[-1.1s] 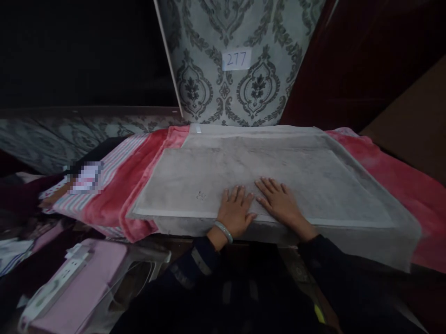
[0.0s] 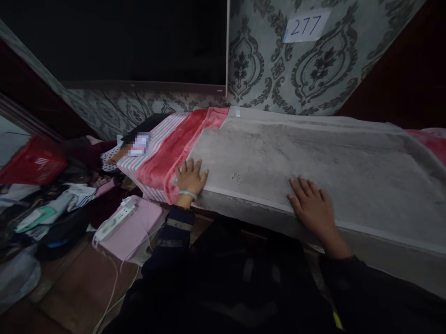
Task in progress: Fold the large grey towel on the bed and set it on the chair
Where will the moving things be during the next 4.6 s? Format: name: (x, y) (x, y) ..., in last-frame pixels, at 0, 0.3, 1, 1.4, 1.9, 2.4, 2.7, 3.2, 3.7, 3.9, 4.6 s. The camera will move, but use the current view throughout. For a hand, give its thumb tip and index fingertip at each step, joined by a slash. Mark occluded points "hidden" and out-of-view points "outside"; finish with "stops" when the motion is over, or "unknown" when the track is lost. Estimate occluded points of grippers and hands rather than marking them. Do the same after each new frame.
left hand: (207, 171)/(200, 161) (188, 175)/(187, 166) (208, 174)/(203, 163) (227, 152)/(226, 142) (211, 141)/(205, 136) (211, 139)/(204, 135) (219, 137)/(214, 134) (281, 153)/(282, 143) unknown
right hand: (290, 195)/(290, 180) (296, 204)/(295, 189) (225, 185)/(221, 172) (224, 185)/(218, 174) (230, 186)/(224, 171) (262, 172)/(260, 160) (270, 179)/(264, 165) (285, 181)/(281, 166) (308, 161)/(309, 148) (305, 182)/(301, 165) (339, 174)/(338, 160)

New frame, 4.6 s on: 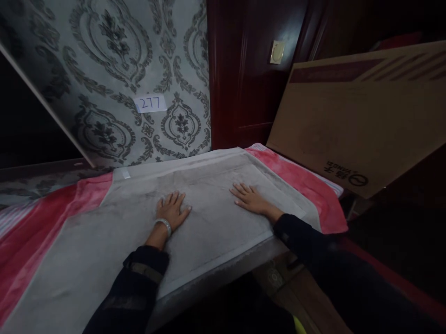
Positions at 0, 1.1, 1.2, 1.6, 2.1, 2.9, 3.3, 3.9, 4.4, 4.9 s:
left hand: (188, 207)/(183, 195) (191, 204)/(186, 192) (191, 204)/(186, 192) (227, 237)/(225, 215) (227, 277)/(236, 257) (197, 295)/(198, 268) (133, 282)/(118, 263) (100, 322)/(93, 300) outside outside
right hand: (233, 203)/(229, 191) (273, 222)/(263, 208) (272, 220)/(262, 207) (239, 219)/(233, 204) (254, 244)/(242, 226) (232, 268)/(218, 247) (186, 257)/(180, 232) (197, 282)/(184, 260) (187, 275)/(181, 251) (188, 280)/(181, 253)

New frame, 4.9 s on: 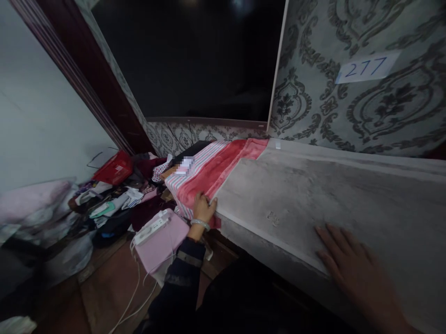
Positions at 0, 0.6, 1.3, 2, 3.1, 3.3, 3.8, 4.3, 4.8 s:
large grey towel: (338, 212) (338, 212) (338, 212) (338, 212) (338, 212) (349, 222) (349, 222) (326, 218) (335, 216)
left hand: (215, 199)/(210, 203) (242, 203)/(235, 187) (226, 202)/(227, 192) (231, 213)/(234, 198) (223, 194)/(221, 184) (222, 190)/(219, 185) (222, 194)/(215, 197) (220, 196)/(217, 198) (245, 197)/(248, 193)
right hand: (321, 254)/(315, 228) (261, 205)/(258, 190) (232, 208)/(226, 196) (238, 175)/(237, 167) (242, 232)/(233, 215) (303, 226)/(293, 213) (324, 235)/(314, 227) (303, 203)/(297, 196) (245, 167)/(247, 168)

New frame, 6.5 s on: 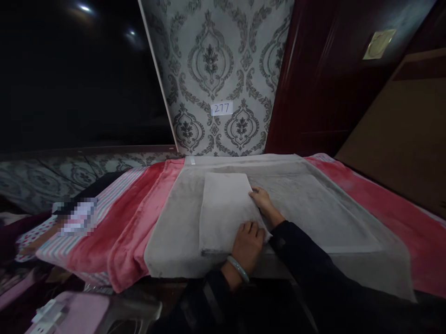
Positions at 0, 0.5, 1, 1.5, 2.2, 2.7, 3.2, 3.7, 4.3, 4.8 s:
large grey towel: (272, 206) (274, 206) (268, 206) (269, 207) (263, 209) (265, 210) (226, 199) (224, 212) (228, 211) (229, 210)
left hand: (263, 238)/(263, 233) (277, 242)/(278, 235) (205, 221)/(201, 211) (217, 223)/(209, 210) (214, 226)/(204, 211) (214, 232)/(207, 211) (169, 217)/(164, 197) (157, 229)/(160, 221) (223, 247)/(223, 226) (222, 245)/(228, 231)
right hand: (249, 194)/(247, 190) (262, 194)/(259, 190) (261, 197)/(259, 191) (264, 207)/(263, 193) (243, 184)/(239, 176) (245, 181)/(245, 179) (225, 159)/(226, 155) (217, 186)/(216, 178) stops

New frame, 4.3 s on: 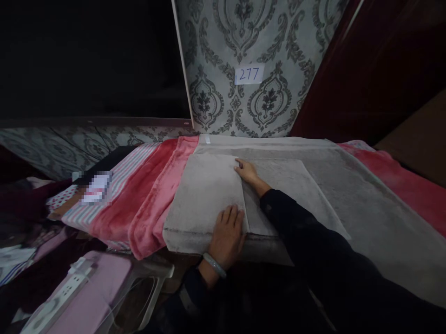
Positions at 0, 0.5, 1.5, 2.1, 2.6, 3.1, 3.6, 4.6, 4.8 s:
left hand: (242, 231)/(243, 211) (240, 230)/(248, 217) (239, 229)/(242, 212) (227, 223)/(224, 204) (227, 226)/(226, 205) (201, 216)/(200, 201) (201, 223)/(201, 202) (203, 218)/(199, 201) (203, 217)/(200, 201)
right hand: (235, 168)/(235, 160) (237, 169)/(235, 161) (219, 177)/(225, 166) (206, 183)/(201, 174) (220, 164)/(220, 158) (191, 186)/(185, 177) (194, 168)/(192, 162) (222, 189)/(221, 176) (225, 201)/(222, 186)

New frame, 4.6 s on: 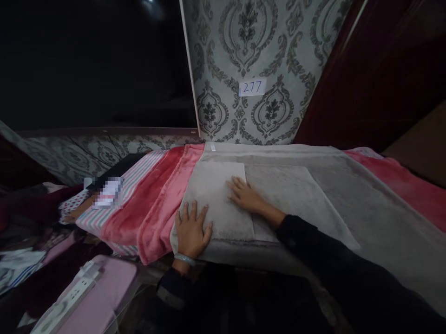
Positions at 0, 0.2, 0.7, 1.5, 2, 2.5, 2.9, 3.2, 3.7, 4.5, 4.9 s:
large grey towel: (251, 200) (251, 200) (251, 200) (251, 200) (251, 200) (251, 200) (248, 196) (248, 195) (247, 198) (245, 195) (231, 194)
left hand: (209, 223)/(206, 206) (210, 222)/(207, 206) (236, 202)/(239, 192) (246, 172)/(244, 164) (213, 187)/(210, 175) (209, 185)/(207, 174) (241, 187)/(240, 176) (244, 192)/(245, 181) (224, 168)/(228, 167) (231, 168)/(229, 161) (210, 175)/(211, 169)
right hand: (228, 195)/(227, 182) (231, 207)/(228, 192) (231, 236)/(224, 215) (234, 233)/(226, 216) (235, 233)/(227, 218) (265, 228)/(256, 216) (339, 215)/(341, 204) (338, 215)/(338, 206) (315, 189)/(311, 186) (234, 220)/(222, 207) (215, 227)/(205, 215)

